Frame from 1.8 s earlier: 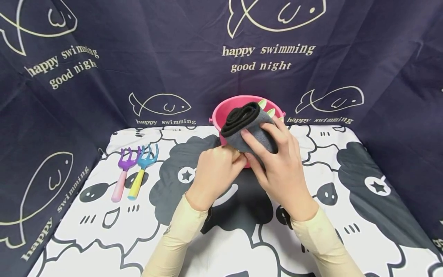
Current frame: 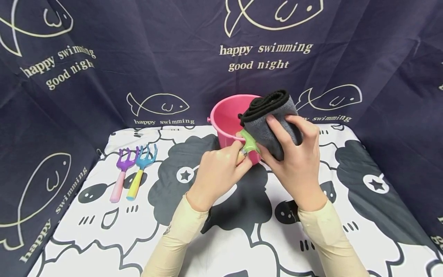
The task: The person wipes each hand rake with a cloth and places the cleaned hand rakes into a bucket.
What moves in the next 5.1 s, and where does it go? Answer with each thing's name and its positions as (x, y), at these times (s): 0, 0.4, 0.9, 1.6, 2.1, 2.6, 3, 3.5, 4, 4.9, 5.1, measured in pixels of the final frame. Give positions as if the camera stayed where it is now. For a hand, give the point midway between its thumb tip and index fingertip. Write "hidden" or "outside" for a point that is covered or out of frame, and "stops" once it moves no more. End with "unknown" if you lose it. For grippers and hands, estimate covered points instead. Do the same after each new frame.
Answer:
gray cloth with black trim: (270, 122) (276, 121) (295, 114) (257, 135) (244, 140) (237, 136) (239, 137) (241, 136) (246, 132) (265, 123) (268, 121)
green hand rake with wooden handle: (248, 147) (251, 147) (252, 148) (249, 147) (256, 134) (258, 132) (260, 132) (261, 132) (261, 132) (252, 149) (253, 149)
right hand: (269, 131) (280, 128) (302, 121) (273, 143) (260, 146) (251, 143) (250, 144) (253, 142) (260, 139) (281, 128) (285, 126)

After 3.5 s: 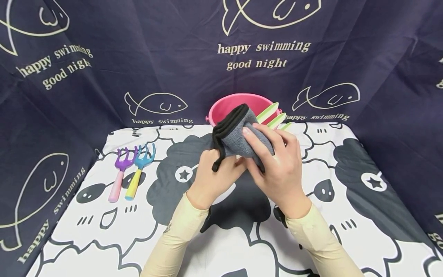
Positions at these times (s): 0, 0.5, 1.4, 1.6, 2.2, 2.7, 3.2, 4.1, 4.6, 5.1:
gray cloth with black trim: (239, 135) (244, 132) (263, 122) (266, 120) (278, 113) (282, 114) (287, 116) (240, 140) stops
green hand rake with wooden handle: (259, 131) (260, 131) (251, 148) (251, 148) (251, 146) (250, 145) (247, 141) (260, 130) stops
left hand: (247, 154) (247, 159) (248, 162) (245, 164) (242, 159) (244, 157) (243, 151) (235, 158) stops
right hand: (251, 141) (258, 138) (280, 127) (283, 125) (293, 119) (299, 119) (301, 124) (259, 147) (254, 142) (255, 141)

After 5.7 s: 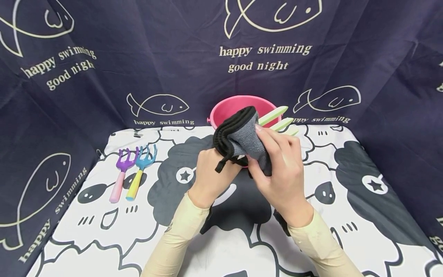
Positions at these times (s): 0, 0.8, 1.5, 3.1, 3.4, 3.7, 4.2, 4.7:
gray cloth with black trim: (241, 139) (247, 136) (256, 131) (292, 117) (292, 120) (267, 135) (246, 144) (248, 141)
green hand rake with wooden handle: (263, 130) (267, 127) (279, 116) (250, 143) (248, 143) (234, 150) (270, 126) (273, 122)
left hand: (239, 161) (242, 161) (243, 154) (241, 153) (239, 152) (239, 152) (238, 156) (243, 152)
right hand: (259, 141) (265, 138) (274, 133) (309, 118) (310, 122) (287, 136) (264, 145) (266, 139)

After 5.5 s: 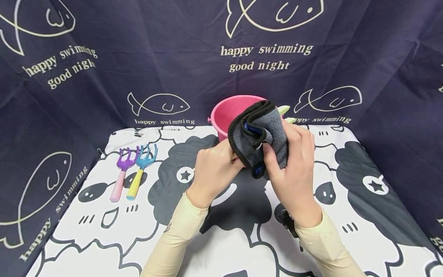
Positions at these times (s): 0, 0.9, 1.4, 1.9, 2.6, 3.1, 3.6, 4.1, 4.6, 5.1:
gray cloth with black trim: (258, 136) (264, 134) (271, 133) (285, 127) (302, 123) (300, 124) (297, 125) (294, 125) (292, 125) (287, 128)
green hand rake with wooden handle: (284, 115) (237, 151) (242, 148) (250, 144) (251, 140) (249, 114) (249, 117) (239, 128) (238, 130) (236, 133)
left hand: (243, 155) (245, 151) (245, 150) (245, 149) (244, 148) (239, 124) (244, 118) (244, 126) (248, 125) (228, 114)
right hand: (278, 131) (284, 129) (291, 127) (304, 120) (325, 118) (323, 119) (318, 120) (316, 119) (314, 120) (308, 122)

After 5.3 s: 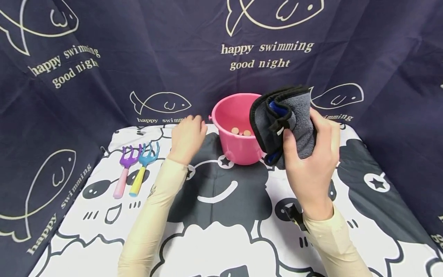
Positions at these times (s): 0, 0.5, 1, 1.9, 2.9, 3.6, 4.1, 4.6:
gray cloth with black trim: (284, 125) (278, 126) (277, 126) (279, 128) (255, 141) (243, 146) (244, 143) (244, 132)
blue hand rake with yellow handle: (143, 168) (143, 168) (145, 162) (146, 161) (174, 141) (242, 130) (270, 125) (272, 123)
left hand: (204, 123) (156, 156) (142, 169) (143, 165) (170, 142) (215, 154) (229, 155) (238, 150)
right hand: (303, 119) (300, 119) (297, 120) (299, 121) (276, 136) (259, 144) (261, 143) (246, 145)

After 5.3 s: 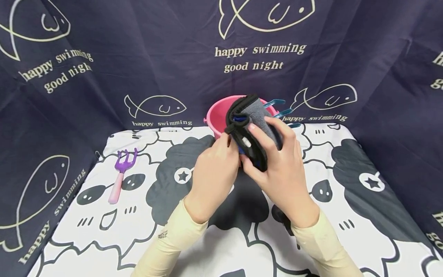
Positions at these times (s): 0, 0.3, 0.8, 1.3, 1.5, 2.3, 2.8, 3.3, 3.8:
gray cloth with black trim: (252, 129) (257, 129) (252, 129) (250, 129) (252, 129) (264, 123) (274, 119) stops
blue hand rake with yellow handle: (270, 115) (273, 117) (250, 142) (246, 142) (247, 141) (248, 142) stops
left hand: (238, 144) (244, 141) (243, 145) (241, 148) (242, 147) (243, 144) (244, 145) (246, 145) (249, 143)
right hand: (253, 141) (259, 138) (257, 138) (256, 138) (258, 137) (272, 128) (280, 124) (287, 121) (289, 121)

